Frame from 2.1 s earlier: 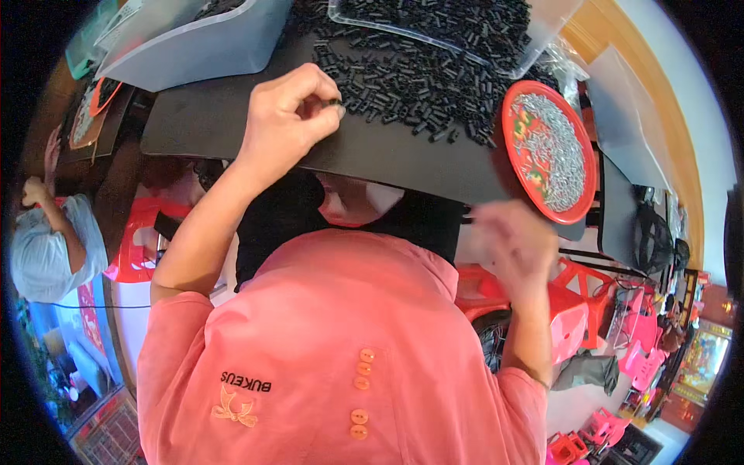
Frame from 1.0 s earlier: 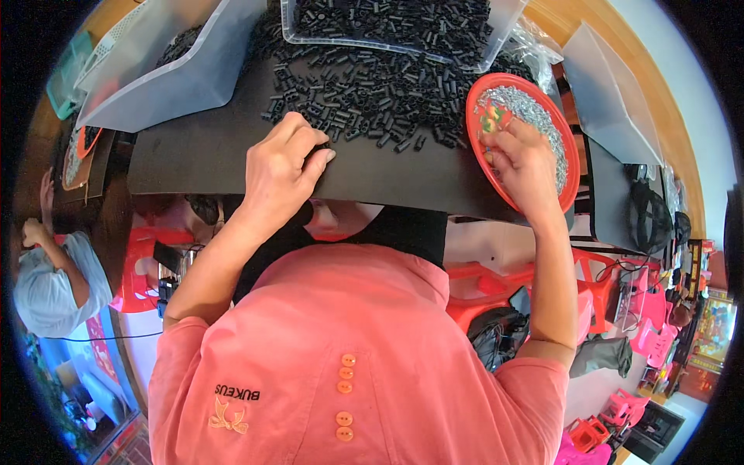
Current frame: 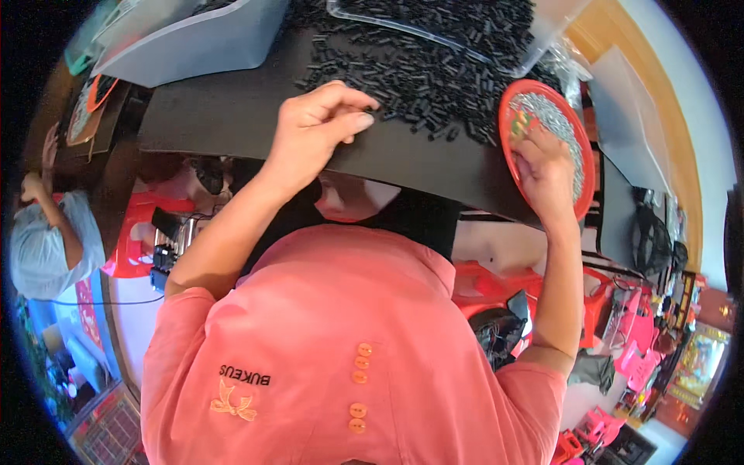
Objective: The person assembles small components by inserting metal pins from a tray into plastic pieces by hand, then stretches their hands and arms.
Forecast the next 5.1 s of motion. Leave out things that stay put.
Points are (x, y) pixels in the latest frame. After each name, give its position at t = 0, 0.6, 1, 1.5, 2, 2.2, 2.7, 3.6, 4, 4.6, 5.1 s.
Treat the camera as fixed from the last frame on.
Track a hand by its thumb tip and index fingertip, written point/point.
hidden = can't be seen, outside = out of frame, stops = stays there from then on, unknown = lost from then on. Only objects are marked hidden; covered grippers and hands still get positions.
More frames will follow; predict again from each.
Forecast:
right hand: (520, 158)/(516, 146) (524, 155)/(522, 143) (519, 147)/(518, 138) (523, 146)/(518, 136) (527, 143)/(522, 132) (524, 142)/(519, 132) (523, 140)/(520, 131) (525, 138)/(524, 129) (525, 141)/(521, 133) (482, 107)/(481, 100) (380, 100)/(380, 96)

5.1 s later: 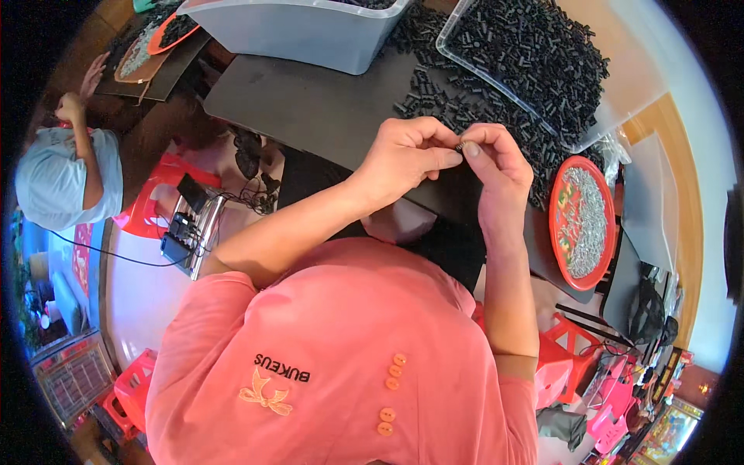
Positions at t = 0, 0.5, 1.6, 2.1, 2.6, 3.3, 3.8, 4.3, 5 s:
small black plastic tube: (458, 148) (448, 143) (387, 131) (403, 121) (415, 124) (417, 129) (446, 166) (425, 143) (412, 134)
left hand: (457, 158)/(457, 151) (447, 146)/(450, 143) (383, 132)/(390, 132) (402, 127)/(403, 124) (414, 131)/(417, 126) (415, 139)/(419, 133) (442, 174)/(444, 165) (421, 153)/(422, 142) (411, 144)/(411, 133)
right hand: (467, 146)/(468, 143) (456, 152)/(457, 141) (483, 106)/(477, 98) (485, 99)/(478, 85) (446, 78)/(439, 61) (528, 132)/(528, 118) (504, 195)/(514, 185) (511, 120)/(510, 114) (505, 112)/(497, 105)

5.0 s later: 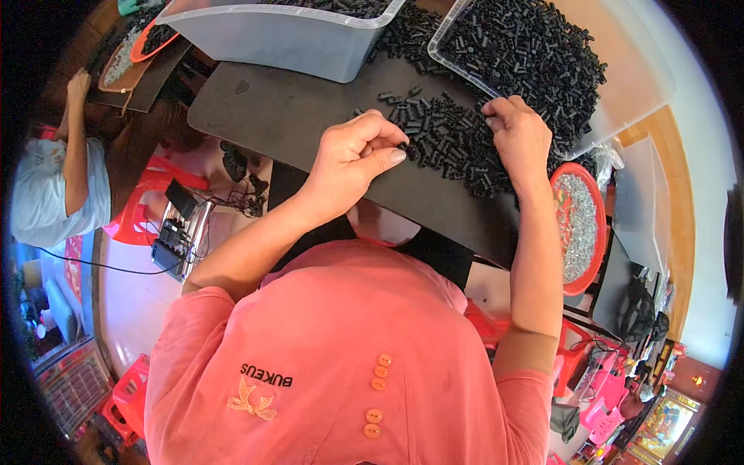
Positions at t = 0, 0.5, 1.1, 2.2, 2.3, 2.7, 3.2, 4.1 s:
small black plastic tube: (401, 146) (401, 149) (403, 144) (441, 139) (441, 140) (444, 146) (441, 152) (431, 153)
left hand: (400, 157)/(400, 146) (399, 158)/(399, 148) (401, 154)/(403, 145) (438, 146)/(441, 140) (438, 148)/(441, 141) (437, 155)/(437, 147) (433, 159)/(435, 151) (424, 159)/(429, 153)
right hand: (497, 119)/(489, 112) (491, 121)/(482, 113) (484, 121)/(482, 114) (456, 139)/(452, 130) (456, 142)/(453, 131) (457, 148)/(447, 132) (456, 149)/(462, 131) (446, 152)/(449, 132)

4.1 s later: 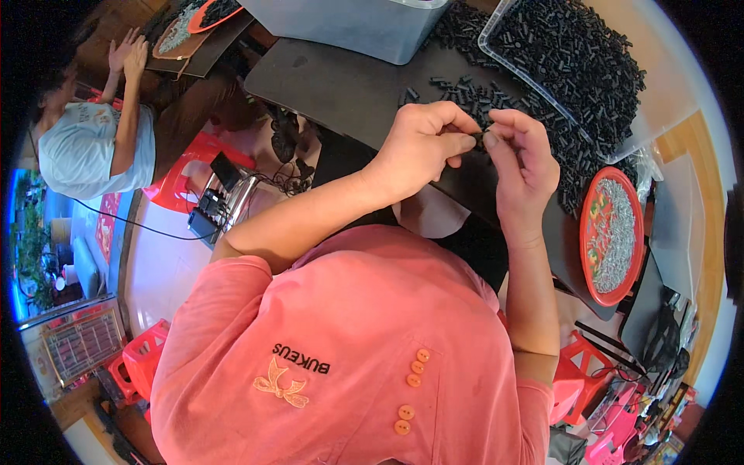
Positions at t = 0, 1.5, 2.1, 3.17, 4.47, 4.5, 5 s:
left hand: (471, 141)/(476, 137) (470, 138)/(471, 132) (469, 140)/(468, 134) (483, 125)/(486, 130) (430, 31)/outside (448, 67)/(479, 27) unknown
right hand: (493, 136)/(496, 115) (492, 128)/(492, 110) (483, 129)/(476, 116) (480, 129)/(494, 107) (559, 183)/(563, 177) (556, 189)/(559, 182) (524, 183)/(530, 177)

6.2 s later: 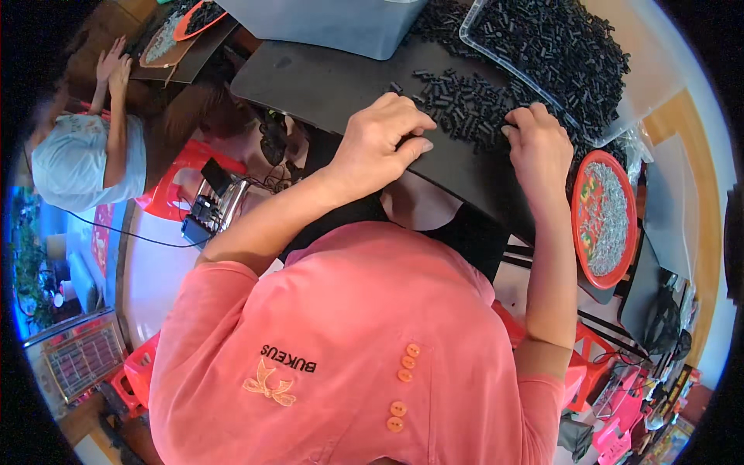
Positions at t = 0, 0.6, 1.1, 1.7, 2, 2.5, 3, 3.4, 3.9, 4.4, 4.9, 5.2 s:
small black plastic tube: hidden (499, 152) (488, 169) (480, 139) (466, 137) (478, 147) (461, 144) (465, 146) (439, 166) (412, 171) (414, 174) (413, 142)
left hand: (423, 145)/(426, 130) (494, 156)/(496, 157) (482, 171)/(483, 172) (469, 141)/(475, 137) (458, 136)/(465, 135) (469, 148)/(476, 144) (453, 143)/(460, 139) (456, 146)/(463, 142) (432, 167)/(441, 164) (405, 179)/(412, 176) (405, 181)/(415, 178) (406, 150)/(415, 144)
right hand: (510, 128)/(515, 119) (504, 165)/(507, 156) (496, 178)/(500, 170) (587, 192)/(588, 180) (602, 220)/(605, 206) (582, 203)/(583, 192) (569, 191)/(573, 175) (514, 169)/(517, 150) (457, 166)/(452, 151) (408, 98)/(390, 91) (440, 123)/(429, 110) (445, 114)/(440, 105)

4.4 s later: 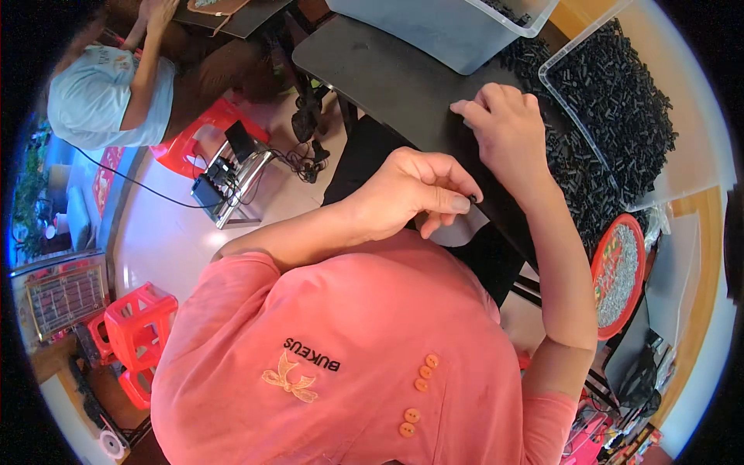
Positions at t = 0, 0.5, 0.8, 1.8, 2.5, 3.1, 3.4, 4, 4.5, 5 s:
small black plastic tube: (472, 199) (472, 201) (480, 170) (519, 172) (548, 209) (549, 194) (551, 195) hidden hidden hidden
left hand: (465, 205)/(470, 203) (463, 206)/(471, 205) (473, 177)/(480, 172) (511, 173)/(518, 167) (541, 214)/(551, 210) (542, 200)/(550, 196) (543, 199)/(552, 195) (530, 206)/(544, 205) (603, 263)/(609, 257) (620, 281)/(612, 278)
right hand: (477, 120)/(462, 108) (501, 154)/(496, 139) (508, 147)/(507, 138) (532, 203)/(536, 199) (604, 256)/(610, 249) (629, 258)/(628, 254) (625, 261)/(626, 252) (618, 267)/(622, 257) (621, 271)/(627, 260) (625, 281)/(634, 274)

